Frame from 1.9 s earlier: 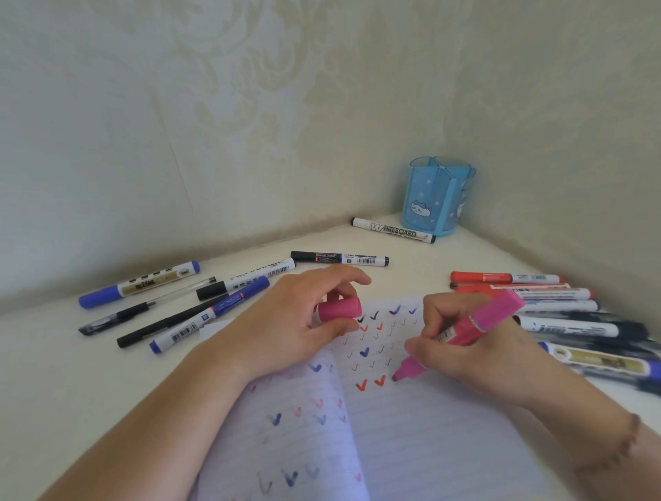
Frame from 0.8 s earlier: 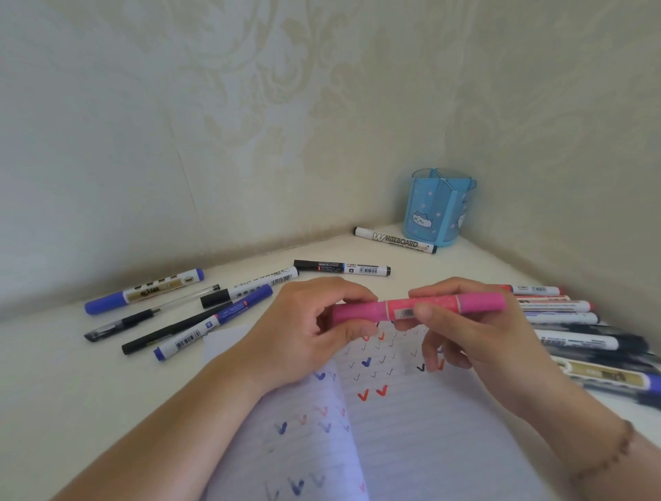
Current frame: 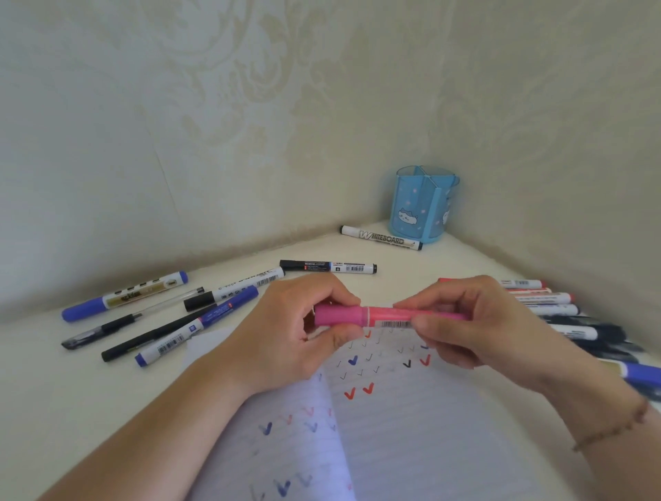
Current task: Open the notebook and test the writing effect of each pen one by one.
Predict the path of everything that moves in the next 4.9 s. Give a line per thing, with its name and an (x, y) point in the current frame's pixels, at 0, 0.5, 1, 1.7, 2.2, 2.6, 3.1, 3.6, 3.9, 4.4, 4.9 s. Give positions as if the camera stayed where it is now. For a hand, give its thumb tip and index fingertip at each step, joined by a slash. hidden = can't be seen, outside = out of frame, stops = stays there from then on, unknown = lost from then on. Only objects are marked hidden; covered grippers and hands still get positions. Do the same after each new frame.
pink marker: (390, 317) (372, 326) (373, 324) (290, 296) (213, 319) stops
slim black-and-white marker with black cap: (328, 267) (328, 267) (328, 267) (328, 267) (316, 256) (330, 266) (365, 308) (438, 281) (444, 326) (445, 336) (449, 303)
left hand: (366, 327)/(360, 309) (310, 253)/(320, 294) (319, 261)/(326, 297) (209, 238)/(187, 205) (277, 247)/(264, 212) (327, 270)/(319, 267) (358, 317)/(353, 308) (313, 289)/(341, 260) (324, 299)/(331, 269) (337, 308)/(327, 288) (348, 303)/(341, 292)
right hand: (410, 316)/(394, 311) (367, 341)/(369, 331) (365, 335)/(371, 334) (320, 292)/(304, 285) (362, 261)/(364, 254) (397, 270)/(391, 269) (384, 302)/(427, 309) (430, 293)/(436, 284) (412, 321)/(450, 334) (413, 328)/(449, 342) (427, 295)/(439, 303)

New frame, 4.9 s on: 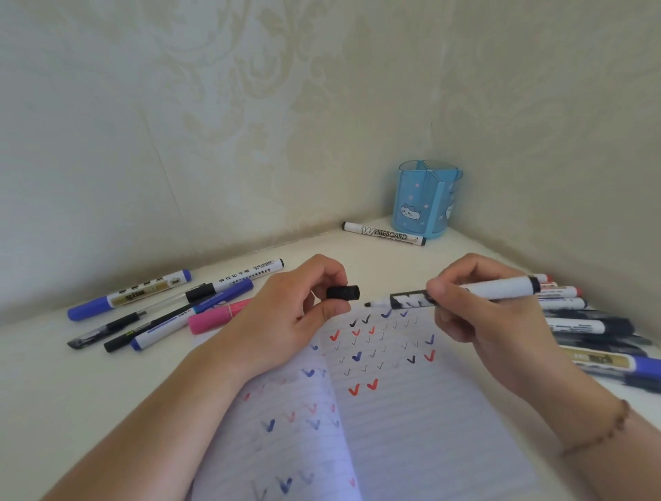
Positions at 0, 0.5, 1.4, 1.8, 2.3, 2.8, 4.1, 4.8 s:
slim black-and-white marker with black cap: (454, 295) (454, 285) (403, 294) (374, 274) (254, 246) (212, 300) stops
white WHITEBOARD marker with white cap: (383, 233) (383, 233) (383, 233) (383, 233) (383, 233) (383, 233) (390, 320) (455, 328)
left hand: (351, 299)/(344, 288) (351, 297)/(351, 283) (349, 306)/(343, 298) (349, 296)/(338, 276) (217, 219)/(201, 189) (256, 221)/(251, 197) (366, 328)/(360, 315) (340, 292)/(348, 262)
right hand: (432, 289)/(444, 297) (456, 274)/(441, 282) (413, 291)/(399, 292) (440, 268)/(430, 265) (304, 251)/(300, 240) (338, 243)/(335, 234) (385, 314)/(424, 322) (412, 328)/(448, 340)

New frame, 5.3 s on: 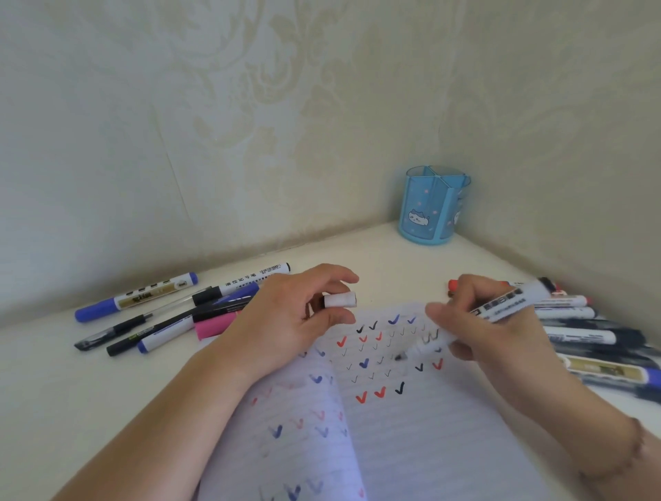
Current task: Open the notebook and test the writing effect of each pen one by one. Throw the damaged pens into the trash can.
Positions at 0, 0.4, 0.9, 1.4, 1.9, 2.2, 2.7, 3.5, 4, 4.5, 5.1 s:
pink marker: (217, 325) (217, 325) (217, 325) (217, 325) (217, 325) (217, 325) (217, 325) (217, 325) (217, 325) (205, 319) (240, 300)
slim black-and-white marker with black cap: (222, 309) (222, 309) (222, 309) (222, 309) (222, 309) (222, 309) (222, 309) (222, 309) (222, 309) (182, 309) (224, 281)
white WHITEBOARD marker with white cap: (475, 318) (439, 299) (420, 304) (406, 308) (504, 258) (465, 266) (477, 267) stops
bunch of blue markers and black pens: (155, 317) (155, 317) (155, 317) (155, 317) (155, 317) (155, 317) (120, 311) (115, 313) (127, 308) (134, 309) (184, 296)
clear gel pen with black grip: hidden hidden hidden hidden hidden hidden hidden (311, 301) (270, 303) hidden hidden
left hand: (349, 310)/(359, 283) (366, 303)/(360, 293) (372, 313)/(369, 300) (355, 313)/(361, 301) (375, 333)/(367, 296) (310, 310)/(326, 294) (224, 332)/(234, 309) (226, 313)/(236, 301) (200, 330)/(199, 296) (179, 333)/(207, 296) (191, 313)/(183, 270)
right hand: (415, 311)/(464, 330) (463, 290)/(425, 288) (438, 298)/(408, 293) (411, 306)/(395, 304) (528, 262)/(515, 249) (490, 263)/(476, 253) (325, 300)/(298, 298) (351, 283)/(347, 284) (296, 283)/(296, 282) (268, 307)/(247, 292) (290, 275)/(286, 275)

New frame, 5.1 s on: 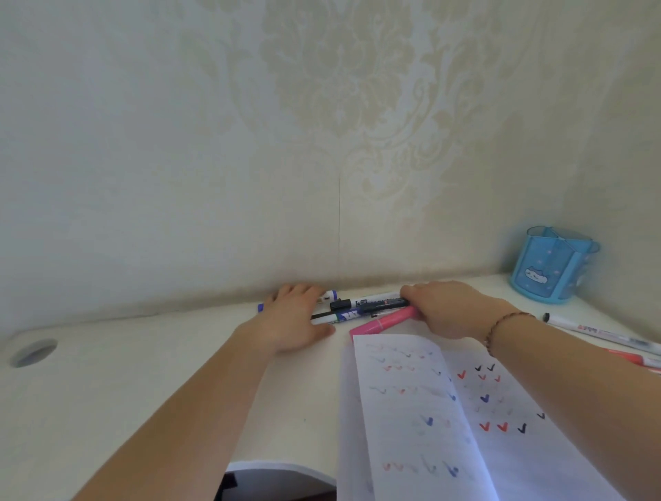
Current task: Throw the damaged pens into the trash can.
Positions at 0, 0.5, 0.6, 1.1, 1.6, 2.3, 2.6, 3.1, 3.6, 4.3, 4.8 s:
pink marker: (386, 321) (417, 309) (418, 312) (417, 301) (431, 245) (392, 229) (380, 220) (149, 260) outside outside outside
slim black-and-white marker with black cap: (384, 305) (426, 294) (428, 296) (432, 289) (438, 244) (405, 229) (389, 214) (147, 259) outside outside outside
bunch of blue markers and black pens: (315, 309) (326, 312) (334, 311) (351, 299) (332, 321) (335, 319) (315, 301) outside hidden hidden hidden
white marker with black cap and dotted print: (364, 301) (379, 294) (385, 293) (384, 292) (378, 269) (388, 275) (366, 277) (179, 341) outside outside outside
clear gel pen with black grip: hidden hidden hidden hidden (461, 315) (400, 252) (374, 224) (224, 336) (49, 478) (34, 488) hidden
left hand: (332, 324)/(326, 289) (354, 314)/(352, 302) (355, 312)/(353, 301) (350, 310)/(350, 291) (351, 301)/(347, 290) (350, 297)/(352, 282) (334, 275)/(333, 252) (108, 302)/(87, 268) outside outside outside
right hand: (411, 308)/(408, 307) (449, 308)/(448, 305) (451, 310)/(449, 309) (458, 311)/(455, 311) (432, 288)/(435, 294) (392, 259)/(387, 259) (371, 255)/(367, 250) (192, 301)/(188, 295) (2, 439)/outside outside outside

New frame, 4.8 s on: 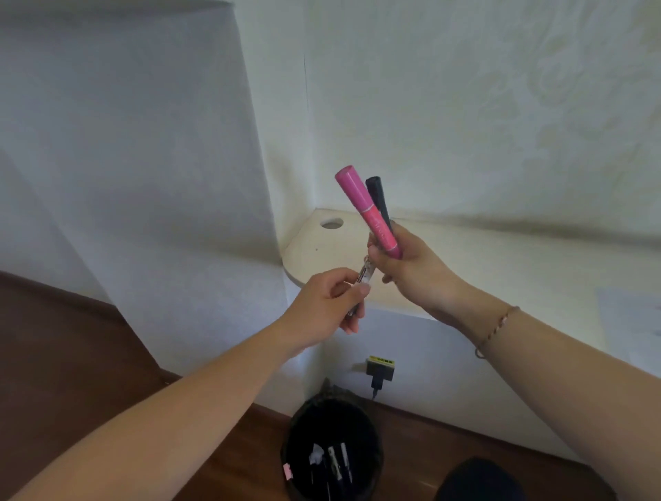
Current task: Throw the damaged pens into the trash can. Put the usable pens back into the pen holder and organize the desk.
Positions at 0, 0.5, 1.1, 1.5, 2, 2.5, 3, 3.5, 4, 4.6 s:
pink marker: (370, 212) (393, 205) (360, 245) (366, 248) (323, 277) (344, 466) hidden hidden hidden hidden
slim black-and-white marker with black cap: (379, 204) (402, 197) (368, 234) (371, 236) (328, 262) (328, 441) hidden hidden hidden hidden
white marker with black cap and dotted print: (362, 281) (330, 421) hidden hidden hidden hidden hidden hidden hidden hidden
lined notebook with blue and white cover: (632, 329) (632, 329) (632, 329) (632, 329) (632, 329) (632, 329) (632, 329) outside outside outside
left hand: (368, 284)/(367, 296) (343, 365)/(332, 359) (364, 253)/(365, 246) (340, 328)/(334, 320) (345, 263)/(341, 272) (358, 337)/(341, 332) outside outside outside outside
right hand: (369, 247)/(360, 244) (390, 242)/(389, 242) (369, 278)/(374, 280) (378, 271)/(391, 278) (341, 318)/(342, 297) (370, 285)/(362, 259) outside outside outside outside

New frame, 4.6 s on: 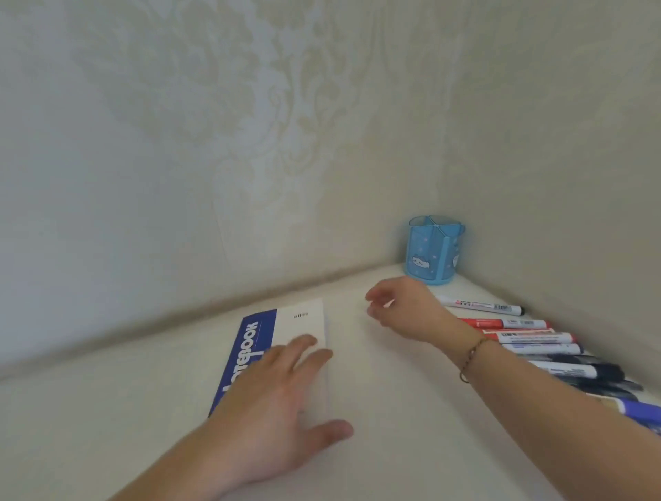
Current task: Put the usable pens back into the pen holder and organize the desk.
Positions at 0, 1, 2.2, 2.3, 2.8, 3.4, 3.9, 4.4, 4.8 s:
white WHITEBOARD marker with white cap: (482, 306) (482, 306) (493, 319) (523, 302) (540, 413) stops
lined notebook with blue and white cover: (274, 356) (244, 354) stops
blue plastic pen holder: (433, 250) (384, 337) (403, 343) (403, 345) (401, 347) (395, 344) (392, 349) (396, 360) (395, 344)
thick white marker with black cap: (574, 370) (574, 370) (574, 370) (574, 370) (574, 370) (502, 281) (459, 257) (449, 311) (449, 311)
left hand: (357, 419)/(336, 338) (371, 324)/(349, 274) (461, 361)/(419, 305) (457, 350)/(419, 299) (460, 347)/(437, 304) (403, 333)/(416, 288) (364, 316)/(387, 272) (478, 310)/(477, 258) (418, 303)/(430, 271)
right hand: (373, 307)/(366, 297) (405, 360)/(413, 346) (469, 264)/(482, 236) (492, 245)/(510, 217) (491, 271)/(485, 257) (505, 273)/(486, 266) (458, 303)/(394, 314) (569, 353)/(558, 360) (561, 371)/(562, 368)

